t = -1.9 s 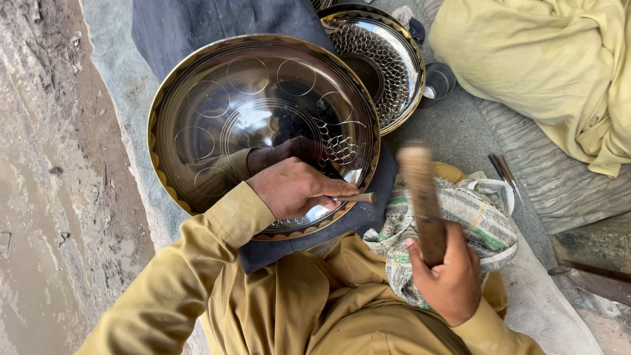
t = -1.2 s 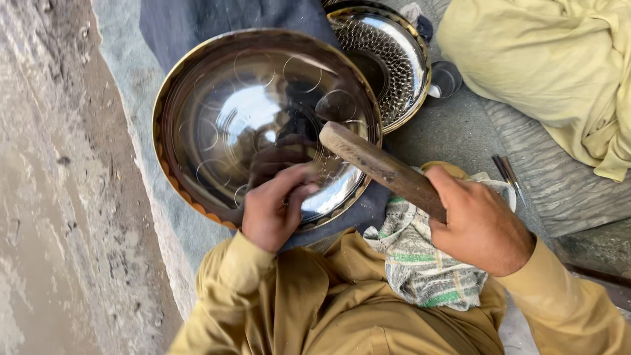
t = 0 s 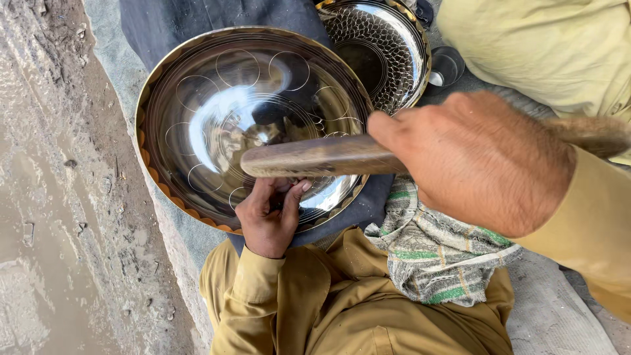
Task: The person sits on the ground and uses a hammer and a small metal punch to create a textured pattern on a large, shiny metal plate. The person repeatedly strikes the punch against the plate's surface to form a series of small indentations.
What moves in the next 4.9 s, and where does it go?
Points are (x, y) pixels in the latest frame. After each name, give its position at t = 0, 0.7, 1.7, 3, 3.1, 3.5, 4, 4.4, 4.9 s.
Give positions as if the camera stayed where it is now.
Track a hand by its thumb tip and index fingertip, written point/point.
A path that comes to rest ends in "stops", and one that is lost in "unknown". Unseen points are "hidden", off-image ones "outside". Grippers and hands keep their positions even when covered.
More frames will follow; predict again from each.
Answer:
wooden mallet stick: (365, 155) (412, 185) (356, 130) (363, 162) (374, 160) (386, 167) (411, 190) (352, 159) (377, 115)
small metal punch: (283, 183) (339, 186) (257, 185) (289, 176) (294, 174) (322, 172) (336, 176) (281, 175) (286, 168)
left hand: (302, 185)/(288, 168) (322, 203)/(345, 180) (283, 191)/(260, 184) (297, 188)/(291, 168) (299, 186)/(295, 165) (317, 192)/(324, 165) (312, 194)/(333, 169) (296, 184)/(281, 165) (299, 196)/(290, 158)
right hand: (424, 159)/(403, 136) (421, 231)/(435, 217) (406, 172)/(402, 126) (441, 187)/(428, 159) (433, 183)/(433, 163) (416, 213)/(420, 188) (413, 228)/(425, 213) (431, 189)/(420, 160) (372, 180)/(393, 152)

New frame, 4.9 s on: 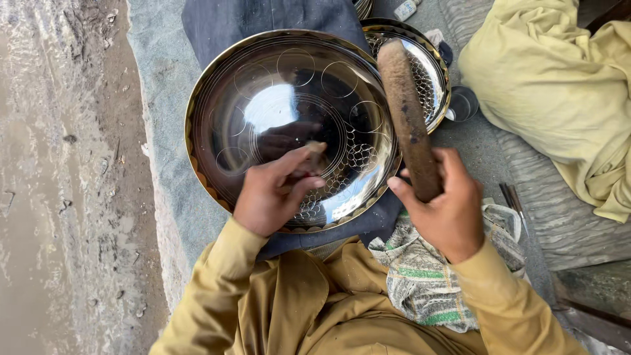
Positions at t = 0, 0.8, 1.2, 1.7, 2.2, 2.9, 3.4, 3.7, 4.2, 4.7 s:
wooden mallet stick: (408, 120) (437, 201) (397, 171) (349, 151) (391, 166) (396, 194) (396, 126) (396, 178) (395, 208) (432, 171)
small metal punch: (313, 156) (367, 185) (335, 164) (292, 178) (328, 166) (345, 173) (323, 162) (335, 172) (365, 198) (342, 170)
left hand: (320, 185)/(319, 147) (339, 191)/(370, 175) (332, 180)/(338, 152) (315, 177)/(298, 171) (334, 177)/(333, 153) (341, 188)/(353, 162) (331, 180)/(325, 153) (337, 186)/(340, 156) (339, 200)/(369, 191) (334, 192)/(342, 157)
right hand: (393, 181)/(417, 157) (406, 234)/(424, 216) (441, 212)/(441, 192) (413, 168)/(394, 133) (469, 194)/(450, 169) (427, 238)/(430, 212) (461, 166)/(458, 146) (451, 213)/(442, 183) (392, 249)/(408, 236) (430, 221)/(450, 196)

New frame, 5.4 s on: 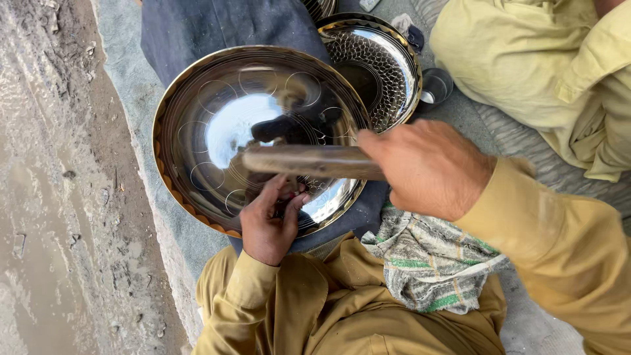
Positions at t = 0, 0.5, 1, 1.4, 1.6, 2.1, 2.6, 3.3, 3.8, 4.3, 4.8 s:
wooden mallet stick: (340, 163) (377, 156) (384, 216) (387, 253) (405, 179) (364, 103) (416, 193) (357, 142) (379, 162) (391, 218) (373, 239)
small metal punch: (292, 183) (311, 177) (347, 211) (346, 231) (319, 182) (293, 183) (332, 185) (299, 179) (320, 179) (349, 210) hidden
large shiny metal plate with partial pattern: (262, 142) (262, 142) (262, 142) (262, 130) (259, 148) (250, 149) (258, 143) stops
left hand: (303, 198)/(291, 170) (317, 199)/(304, 170) (327, 218)/(352, 203) (328, 227)/(349, 223) (294, 197)/(308, 188) (311, 199)/(298, 170) (324, 207)/(336, 178) (309, 195)/(297, 167) (318, 201)/(321, 167) (332, 224)/(355, 203) (322, 232)/(326, 224)
right hand: (399, 174)/(374, 148) (441, 195)/(427, 154) (391, 251)/(406, 227) (383, 251)/(392, 237) (388, 223)/(408, 207) (366, 171)/(386, 130) (424, 227)/(438, 195) (409, 161)/(391, 133) (442, 189)/(421, 162) (407, 259)/(414, 231) (402, 263)/(409, 240)

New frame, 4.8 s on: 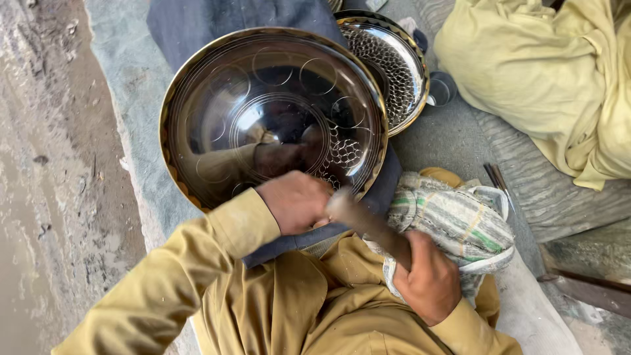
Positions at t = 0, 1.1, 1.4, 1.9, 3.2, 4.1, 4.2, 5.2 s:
wooden mallet stick: (373, 229) (359, 131) (341, 133) (395, 161) (340, 131) (356, 129) (329, 101) (366, 132)
small metal punch: hidden (305, 179) (289, 173) (335, 172) (280, 171) (242, 189) (176, 213) (256, 189)
large shiny metal plate with partial pattern: (273, 128) (273, 128) (273, 128) (273, 128) (273, 128) (273, 123) (286, 133) (286, 133)
left hand: (324, 219)/(328, 211) (315, 191)/(309, 160) (306, 189)/(288, 165) (330, 197)/(334, 162) (298, 190)/(277, 166) (276, 190)/(256, 183) (219, 204)/(182, 196) (279, 200)/(256, 178)
right hand: (400, 254)/(409, 231) (415, 171)/(395, 144) (402, 143)/(372, 121) (430, 204)/(432, 167) (392, 140)/(360, 118) (364, 125)/(343, 109) (384, 131)/(379, 92) (361, 171)/(375, 150)

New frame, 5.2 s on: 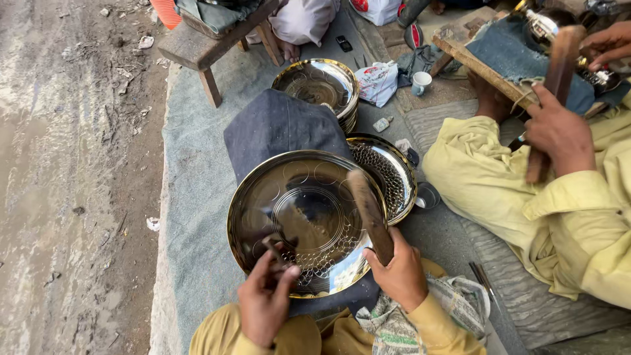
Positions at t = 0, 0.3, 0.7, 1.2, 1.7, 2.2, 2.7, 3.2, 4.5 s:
wooden mallet stick: (372, 217) (365, 215) (354, 187) (371, 216) (393, 263) (335, 209) (375, 218) (390, 254) (350, 210)
small metal punch: (275, 252) (296, 244) (297, 244) (324, 242) (323, 248) (291, 243) (297, 244) (337, 246) (298, 243)
left hand: (293, 265)/(277, 242) (308, 260)/(293, 237) (314, 259)/(297, 245) (326, 258)/(323, 233) (323, 262)/(329, 235) (308, 259)/(296, 244) (313, 257)/(298, 234) (330, 266)/(339, 241) (311, 258)/(295, 237)
right hand: (365, 249)/(378, 233) (364, 248)/(379, 231) (389, 219)/(389, 186) (418, 256)/(403, 226) (399, 301)/(410, 282) (374, 221)/(357, 199) (382, 225)/(369, 214) (409, 297)/(410, 272) (365, 219)/(348, 195)

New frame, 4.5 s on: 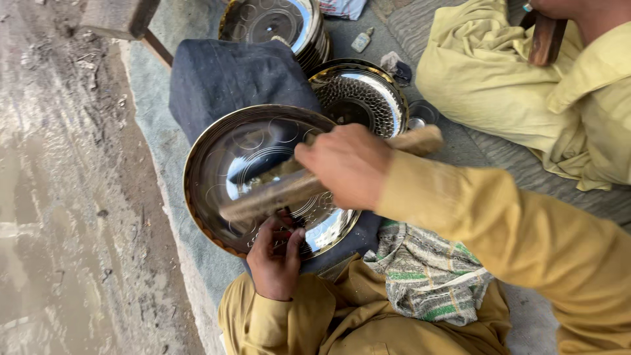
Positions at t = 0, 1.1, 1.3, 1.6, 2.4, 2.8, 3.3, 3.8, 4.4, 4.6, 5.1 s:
wooden mallet stick: (320, 178) (301, 159) (344, 159) (335, 173) (387, 241) (357, 187) (337, 169) (335, 149) (375, 192) (397, 215) (356, 175)
small metal punch: (282, 222) (277, 217) (279, 222) (284, 211) (337, 228) (286, 214) (278, 227) (279, 218) (324, 208) (331, 218) (283, 211)
left hand: (300, 233)/(277, 216) (300, 225)/(275, 216) (303, 225)/(280, 217) (307, 225)/(289, 209) (321, 242)/(340, 224) (306, 231)/(288, 209) (302, 228)/(278, 218) (306, 224)/(283, 218) (321, 228)/(321, 200) (324, 235)/(335, 213) (306, 227)/(283, 207)
right hand: (339, 185)/(315, 162) (318, 169)/(299, 147) (320, 174)/(314, 165) (364, 180)/(345, 168) (395, 269)/(403, 253) (385, 223)/(387, 196) (337, 186)/(327, 173) (319, 165)/(316, 160) (410, 232)/(403, 200) (401, 252)/(413, 243) (388, 209)/(391, 184)

